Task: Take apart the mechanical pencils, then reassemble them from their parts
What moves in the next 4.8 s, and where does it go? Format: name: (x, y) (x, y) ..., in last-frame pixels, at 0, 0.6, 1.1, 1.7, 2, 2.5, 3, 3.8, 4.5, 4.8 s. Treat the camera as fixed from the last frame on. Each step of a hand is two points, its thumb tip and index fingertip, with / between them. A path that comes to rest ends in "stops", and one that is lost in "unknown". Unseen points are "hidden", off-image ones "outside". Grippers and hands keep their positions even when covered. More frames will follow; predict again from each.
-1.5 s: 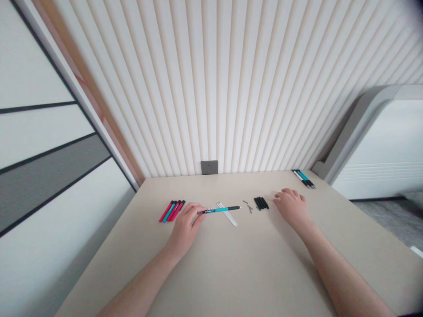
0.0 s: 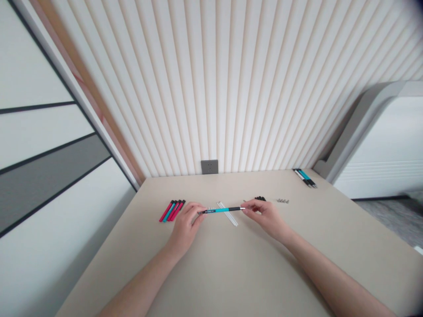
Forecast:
teal mechanical pencil with black grip: (221, 210) (221, 210) (221, 211) (218, 212) (220, 215) (220, 213) (221, 215) (221, 215) (219, 218) (220, 220)
right hand: (244, 210)/(241, 209) (242, 211)/(239, 211) (243, 211)/(239, 212) (239, 214)/(237, 217) (241, 212)/(243, 227) (241, 214)/(242, 223) (240, 218)/(236, 217) (241, 215)/(240, 223) (239, 219)/(238, 228) (239, 220)/(244, 235)

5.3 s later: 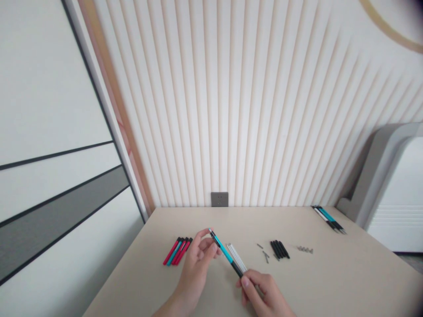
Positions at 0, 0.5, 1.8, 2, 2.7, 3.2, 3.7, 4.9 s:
teal mechanical pencil with black grip: (227, 254) (234, 255) (235, 264) (235, 262) (236, 263) (222, 251) (260, 213) (320, 216)
silver pencil cone tip: hidden (237, 288) (237, 300) (236, 298) (236, 297) hidden hidden hidden
left hand: (216, 243)/(213, 231) (238, 256)/(238, 243) (238, 265)/(239, 253) (237, 264)/(239, 251) (239, 265)/(240, 252) (224, 254)/(222, 244) (240, 266)/(243, 269) (253, 292)/(256, 301)
right hand: (241, 277)/(237, 294) (244, 262)/(238, 250) (240, 262)/(233, 237) (240, 260)/(234, 234) (243, 258)/(234, 233) (238, 272)/(229, 260) (270, 226)/(265, 225) (328, 228)/(329, 231)

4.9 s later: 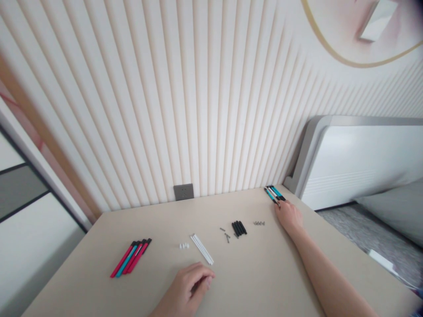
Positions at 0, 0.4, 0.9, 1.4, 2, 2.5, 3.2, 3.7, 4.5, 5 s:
pink pencil barrel: (140, 255) (140, 255) (140, 255) (140, 255) (140, 255) (140, 255) (140, 255) (140, 255) (150, 253) (151, 252)
left hand: (212, 278)/(215, 286) (211, 279)/(215, 286) (211, 280)/(215, 287) (211, 280)/(214, 288) (211, 282)/(216, 288) (210, 284)/(217, 288) (149, 241)/(154, 238) (146, 252)/(147, 252) (154, 251)/(156, 251) (153, 249)/(156, 249)
right hand: (276, 205)/(277, 207) (279, 204)/(277, 206) (278, 205)/(277, 203) (278, 205)/(276, 204) (280, 204)/(277, 202) (282, 205)/(281, 202) (220, 239)/(213, 235) (211, 259)/(203, 260) (193, 256)/(183, 250) (194, 255)/(189, 257)

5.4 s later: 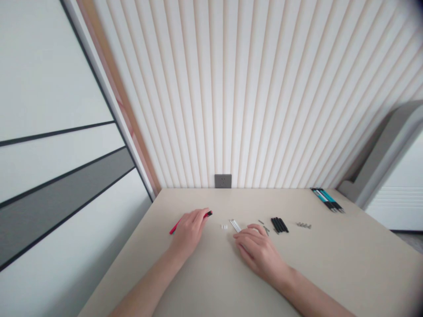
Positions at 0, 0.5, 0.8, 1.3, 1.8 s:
pink pencil barrel: (204, 217) (229, 229) (231, 229) (234, 231) (233, 233)
left hand: (206, 219)/(209, 212) (222, 231)/(221, 226) (224, 230)/(221, 226) (226, 234)/(224, 234) (223, 235)/(227, 233)
right hand: (241, 245)/(235, 246) (245, 241)/(237, 233) (245, 239)/(238, 235) (248, 235)/(242, 232) (249, 238)/(243, 231)

